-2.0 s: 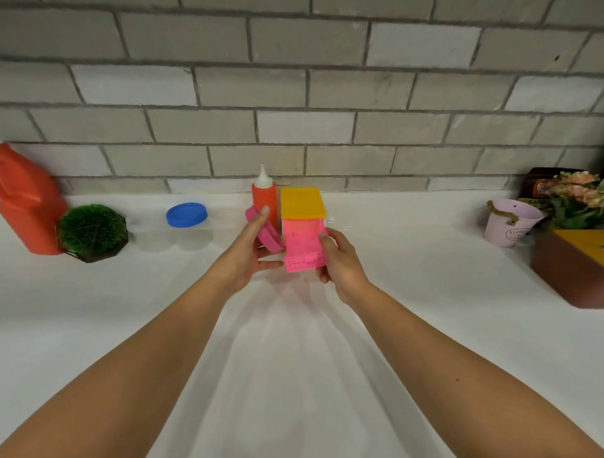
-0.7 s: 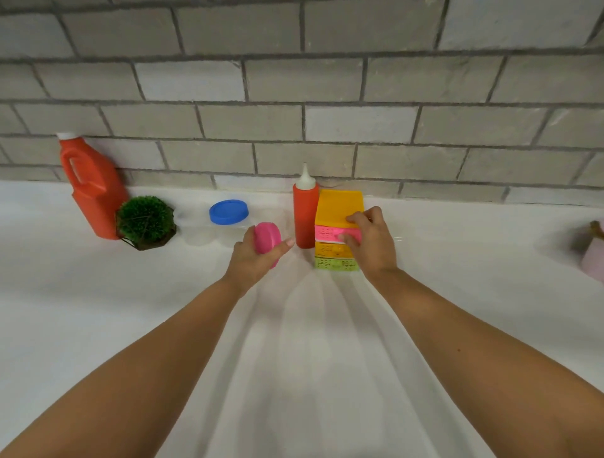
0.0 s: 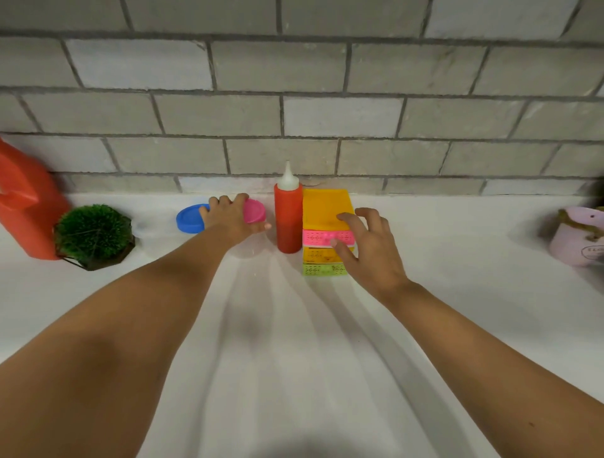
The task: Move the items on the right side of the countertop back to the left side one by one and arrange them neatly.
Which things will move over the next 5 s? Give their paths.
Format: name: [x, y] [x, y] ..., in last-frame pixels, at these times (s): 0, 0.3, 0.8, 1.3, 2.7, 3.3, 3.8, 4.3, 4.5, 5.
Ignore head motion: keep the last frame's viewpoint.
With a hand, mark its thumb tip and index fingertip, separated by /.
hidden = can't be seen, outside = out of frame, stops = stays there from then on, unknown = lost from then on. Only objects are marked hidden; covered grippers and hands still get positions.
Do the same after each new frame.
brown tissue box with yellow top: outside outside outside outside outside outside outside outside outside [554, 274]
round green lid: hidden hidden hidden outside outside outside outside outside outside [595, 245]
left hand: [270, 224]/[245, 199] [265, 221]/[246, 201] [266, 200]/[255, 187] [355, 182]/[344, 187] outside outside outside outside outside [527, 256]/[496, 245]
right hand: [334, 238]/[340, 214] [324, 241]/[330, 221] [331, 233]/[337, 213] [398, 226]/[404, 206] outside outside outside outside outside outside

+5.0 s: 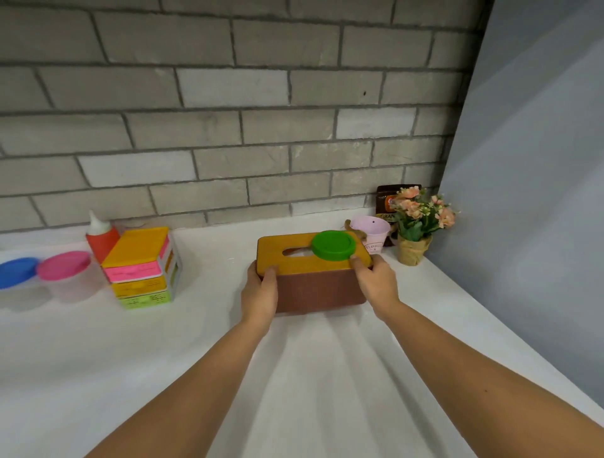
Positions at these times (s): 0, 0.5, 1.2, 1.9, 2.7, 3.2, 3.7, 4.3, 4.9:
brown tissue box with yellow top: [313, 271] [248, 264] [233, 256] [228, 258] stops
round green lid: [333, 245] [266, 241] [250, 236] [242, 237] [150, 257] outside outside outside outside
left hand: [267, 261]/[261, 256] [227, 271]/[207, 255] [208, 262]/[187, 247] [201, 267]/[189, 252] [101, 254]/[109, 244] outside outside outside outside
right hand: [355, 253]/[357, 263] [282, 248]/[289, 256] [261, 242]/[275, 237] [231, 246]/[246, 234] [124, 283]/[145, 242] outside outside outside outside

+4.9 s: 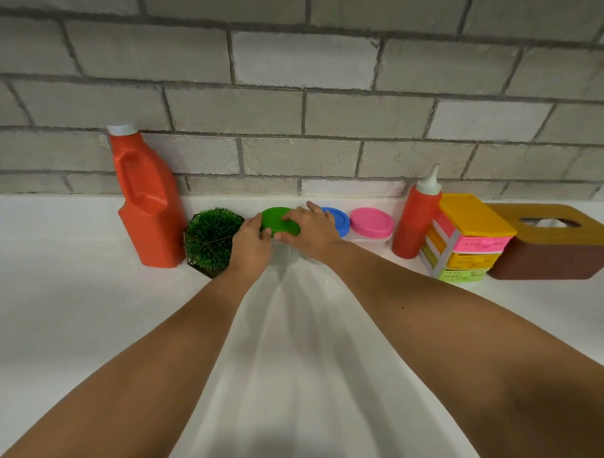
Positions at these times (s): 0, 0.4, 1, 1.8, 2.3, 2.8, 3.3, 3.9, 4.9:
left hand: [265, 229]/[261, 214] [264, 233]/[265, 223] [342, 220]/[341, 195] outside outside outside outside outside outside
right hand: [274, 229]/[283, 215] [284, 226]/[283, 215] [390, 223]/[389, 207] outside outside outside outside outside outside

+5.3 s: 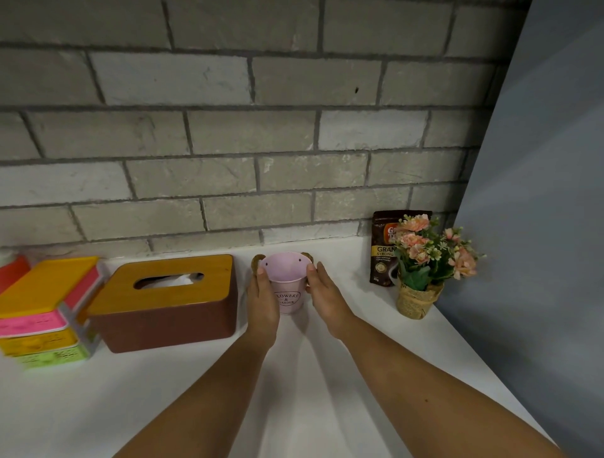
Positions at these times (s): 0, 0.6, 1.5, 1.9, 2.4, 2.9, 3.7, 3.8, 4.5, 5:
potted peach flowers: [427, 266] [427, 266] [427, 266] [424, 267] [412, 246] [333, 208] [297, 230] [294, 232] [286, 252] [282, 243]
left hand: [262, 261]/[266, 253] [282, 290]/[283, 290] [382, 275]/[381, 280] [393, 274]/[408, 278] [377, 254]/[394, 257] [295, 224]/[318, 227] [266, 240]/[288, 245] [265, 242]/[285, 246] [255, 257]/[267, 251] [269, 293]/[260, 279]
right hand: [308, 262]/[311, 258] [338, 285]/[346, 275] [421, 295]/[429, 272] [415, 298]/[423, 271] [404, 274]/[413, 251] [324, 239]/[337, 213] [282, 267]/[290, 249] [279, 270]/[287, 254] [268, 285]/[287, 259] [325, 281]/[340, 254]

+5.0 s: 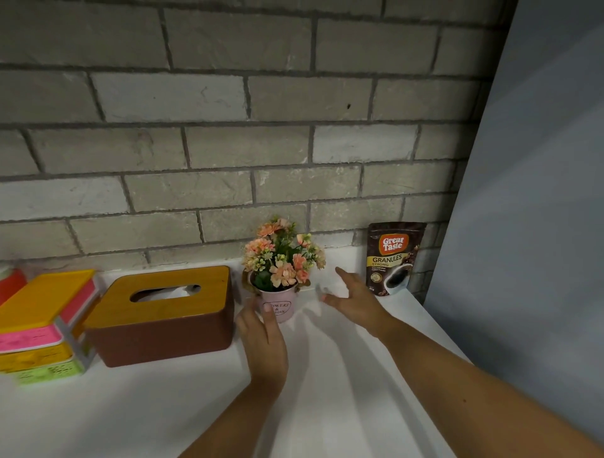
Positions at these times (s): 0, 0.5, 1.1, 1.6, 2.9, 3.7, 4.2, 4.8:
brown Great Taste coffee pouch: [392, 258] [393, 257] [394, 260] [398, 270] [152, 371] outside outside outside
left hand: [265, 304]/[257, 290] [359, 269]/[356, 257] [363, 257]/[354, 246] [375, 257]/[365, 246] [143, 294]/[155, 291] outside outside outside
right hand: [320, 291]/[335, 263] [395, 241]/[400, 216] [405, 232]/[404, 230] [404, 227]/[401, 227] [208, 300]/[217, 287] outside outside outside

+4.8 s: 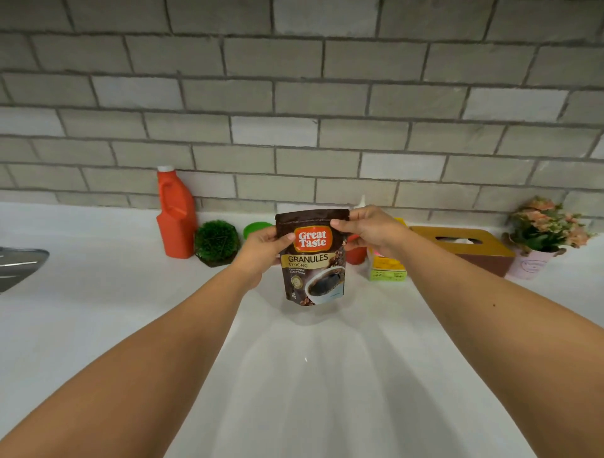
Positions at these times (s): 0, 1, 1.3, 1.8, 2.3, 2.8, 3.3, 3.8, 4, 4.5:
brown Great Taste coffee pouch: [312, 257] [158, 243] [131, 235] [138, 228] [146, 225] stops
left hand: [293, 235]/[296, 231] [117, 227]/[123, 226] [90, 221]/[100, 223] [103, 216]/[111, 218] [116, 210]/[122, 211] [87, 199]/[91, 200] [140, 206]/[156, 198] [224, 244]/[235, 225] [248, 269]/[258, 243] [333, 449]/[345, 396]
right hand: [329, 224]/[329, 227] [174, 227]/[172, 229] [113, 230]/[120, 237] [113, 214]/[120, 232] [121, 213]/[125, 225] [127, 220]/[140, 226] [179, 231]/[187, 235] [258, 263]/[276, 261] [285, 288]/[306, 282] [362, 448]/[382, 425]

